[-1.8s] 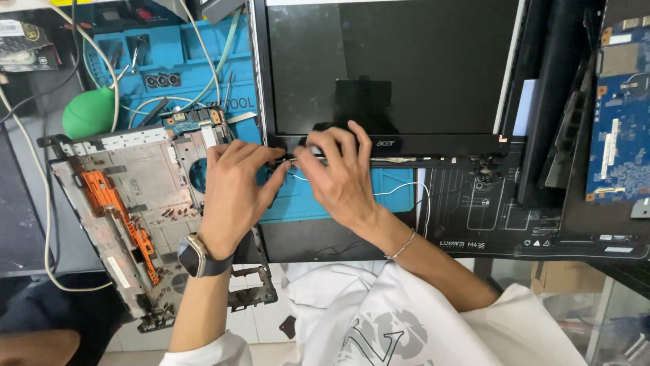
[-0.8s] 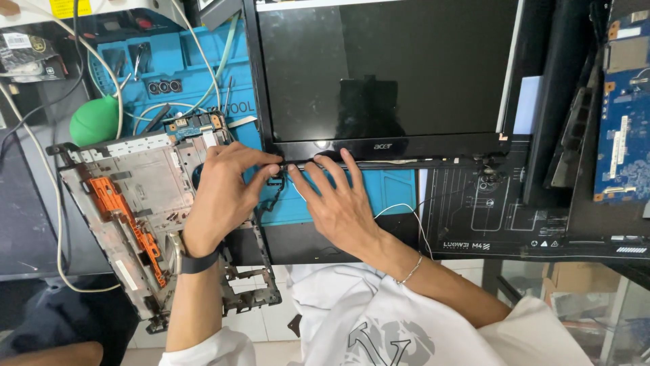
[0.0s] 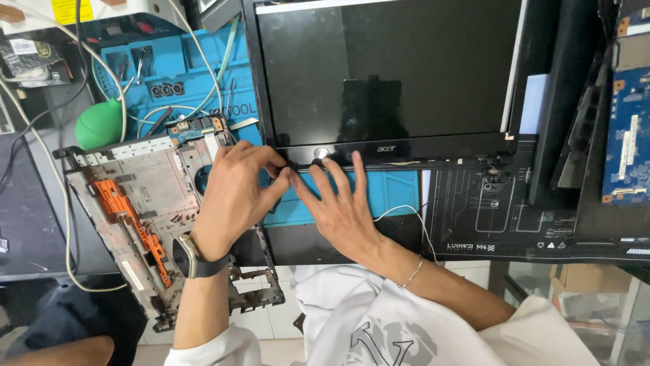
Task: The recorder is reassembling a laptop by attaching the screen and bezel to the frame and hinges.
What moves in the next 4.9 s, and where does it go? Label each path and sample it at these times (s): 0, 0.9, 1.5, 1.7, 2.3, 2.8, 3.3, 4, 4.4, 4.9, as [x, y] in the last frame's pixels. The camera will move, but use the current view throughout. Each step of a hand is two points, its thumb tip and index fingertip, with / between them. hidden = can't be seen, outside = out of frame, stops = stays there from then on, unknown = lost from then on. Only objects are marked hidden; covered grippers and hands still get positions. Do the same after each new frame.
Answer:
left hand: [287, 175]/[278, 170] [293, 179]/[283, 175] [387, 172]/[398, 132] [386, 165]/[399, 131] [388, 177]/[400, 146] [375, 172]/[385, 146] [258, 175]/[270, 159] [261, 182]/[272, 170] [256, 195]/[271, 171] [251, 202]/[272, 176]
right hand: [318, 201]/[294, 175] [314, 210]/[303, 174] [317, 219]/[310, 195] [318, 220]/[310, 197] [317, 219]/[313, 195] [317, 224]/[312, 204] [310, 217]/[304, 180] [316, 210]/[298, 184] [305, 200]/[299, 185] [309, 198]/[294, 165]

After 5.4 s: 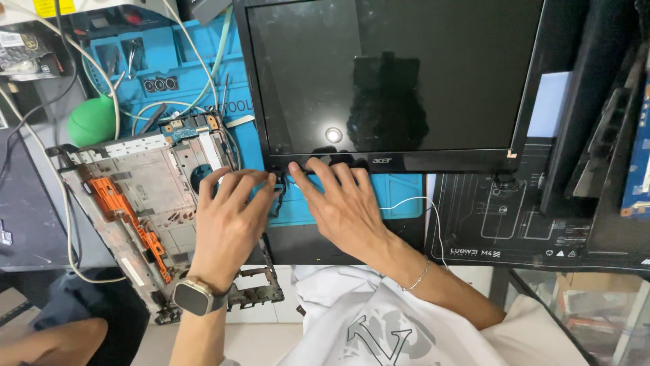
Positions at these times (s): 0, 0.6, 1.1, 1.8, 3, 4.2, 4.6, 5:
left hand: [271, 196]/[273, 177] [268, 196]/[271, 175] [253, 120]/[248, 110] [253, 118]/[251, 115] [242, 166]/[229, 168] [252, 154]/[236, 137] [237, 151]/[217, 158] [230, 157]/[214, 164]
right hand: [313, 198]/[294, 165] [305, 194]/[294, 163] [312, 199]/[297, 168] [340, 187]/[308, 164] [343, 149]/[314, 136] [291, 160]/[268, 151] [277, 165]/[263, 151] [285, 156]/[264, 149]

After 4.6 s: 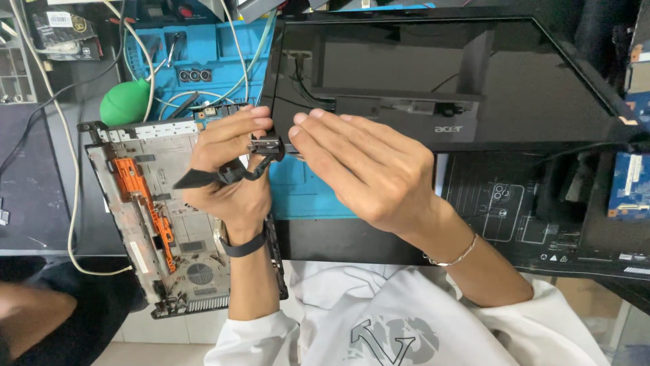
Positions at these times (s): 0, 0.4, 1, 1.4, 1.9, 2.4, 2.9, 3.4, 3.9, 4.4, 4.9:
left hand: [271, 133]/[253, 137] [266, 137]/[251, 142] [278, 158]/[275, 143] [275, 168]/[270, 152] [273, 172]/[242, 153] [272, 174]/[243, 155] [273, 170]/[258, 160] [263, 174]/[268, 156] [258, 167]/[259, 161] [258, 165]/[248, 176] [258, 147]/[240, 143]
right hand: [311, 145]/[301, 130] [319, 137]/[302, 128] [315, 156]/[308, 144] [289, 186]/[295, 169] [298, 203]/[286, 200] [299, 201]/[295, 209] [307, 208]/[297, 207] [313, 168]/[306, 159] [329, 172]/[323, 158] [333, 167]/[328, 162] [311, 151]/[301, 134]

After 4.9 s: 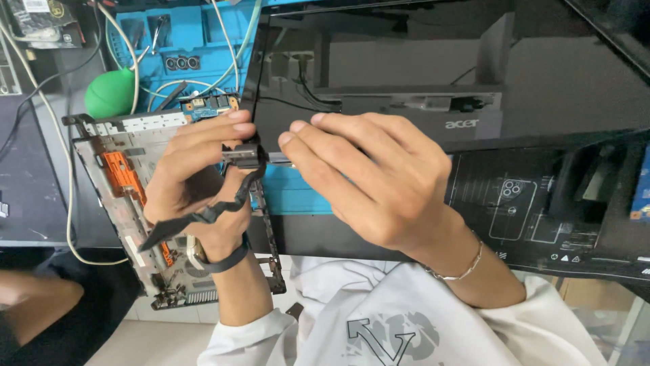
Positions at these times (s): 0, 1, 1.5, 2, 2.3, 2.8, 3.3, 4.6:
black Acer laptop screen with bezel: [432, 66] [411, 85] [399, 104] [394, 100] [401, 102] [401, 105] [414, 107] [412, 110]
left hand: [250, 149]/[228, 146] [253, 186]/[241, 176] [255, 131]/[267, 147] [265, 132]/[271, 146] [269, 137]/[273, 146] [269, 151]/[268, 153] [263, 150]/[263, 145] [249, 44]/[249, 35]
right hand: [303, 156]/[291, 139] [293, 181]/[291, 180] [293, 203]/[295, 206] [298, 208]/[299, 206] [342, 208]/[330, 190] outside outside/[631, 41] outside/[614, 11]

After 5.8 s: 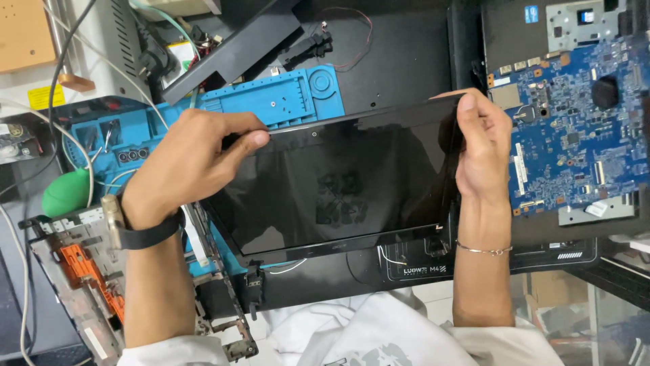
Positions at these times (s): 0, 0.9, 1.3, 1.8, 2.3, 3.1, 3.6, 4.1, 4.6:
black Acer laptop screen with bezel: [327, 185] [334, 184] [333, 179] [334, 180] [341, 179] [338, 181] [337, 181] [333, 181] [327, 179]
left hand: [262, 136]/[254, 137] [359, 125]/[351, 124] [395, 115]/[380, 113] [420, 115]/[408, 114] [439, 117]/[424, 115] [460, 108]/[442, 107] [456, 103]/[444, 103] [452, 100]/[435, 101] [441, 96]/[418, 96]
right hand: [466, 97]/[438, 107] [469, 100]/[448, 120] [467, 101]/[465, 134] [455, 118]/[452, 143] [454, 135]/[439, 149] [447, 153]/[443, 178] [443, 177]/[442, 203] [439, 193]/[434, 205] [434, 222]/[429, 213]

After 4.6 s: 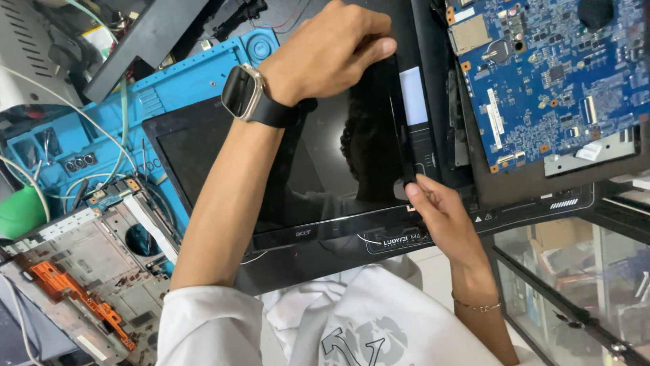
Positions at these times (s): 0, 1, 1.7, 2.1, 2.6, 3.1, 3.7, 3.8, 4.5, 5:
black Acer laptop screen with bezel: [286, 161] [279, 156] [275, 159] [261, 158] [232, 161] [227, 160] [227, 156] [227, 159] [213, 146] [217, 150]
left hand: [392, 45]/[367, 48] [365, 107]/[365, 75] [339, 235]/[347, 206] [326, 220]/[332, 204] [316, 206]/[316, 181] [394, 196]/[394, 169] [395, 191]/[395, 162] [395, 191]/[394, 162] [370, 185]/[372, 158] [396, 198]/[408, 164]
right hand: [413, 187]/[409, 177] [417, 186]/[399, 205] [426, 184]/[398, 197] [452, 176]/[403, 193] [422, 164]/[444, 156] [430, 155]/[451, 148] [429, 157]/[455, 141] [430, 155]/[457, 141] [442, 146]/[473, 152] [436, 157]/[471, 164]

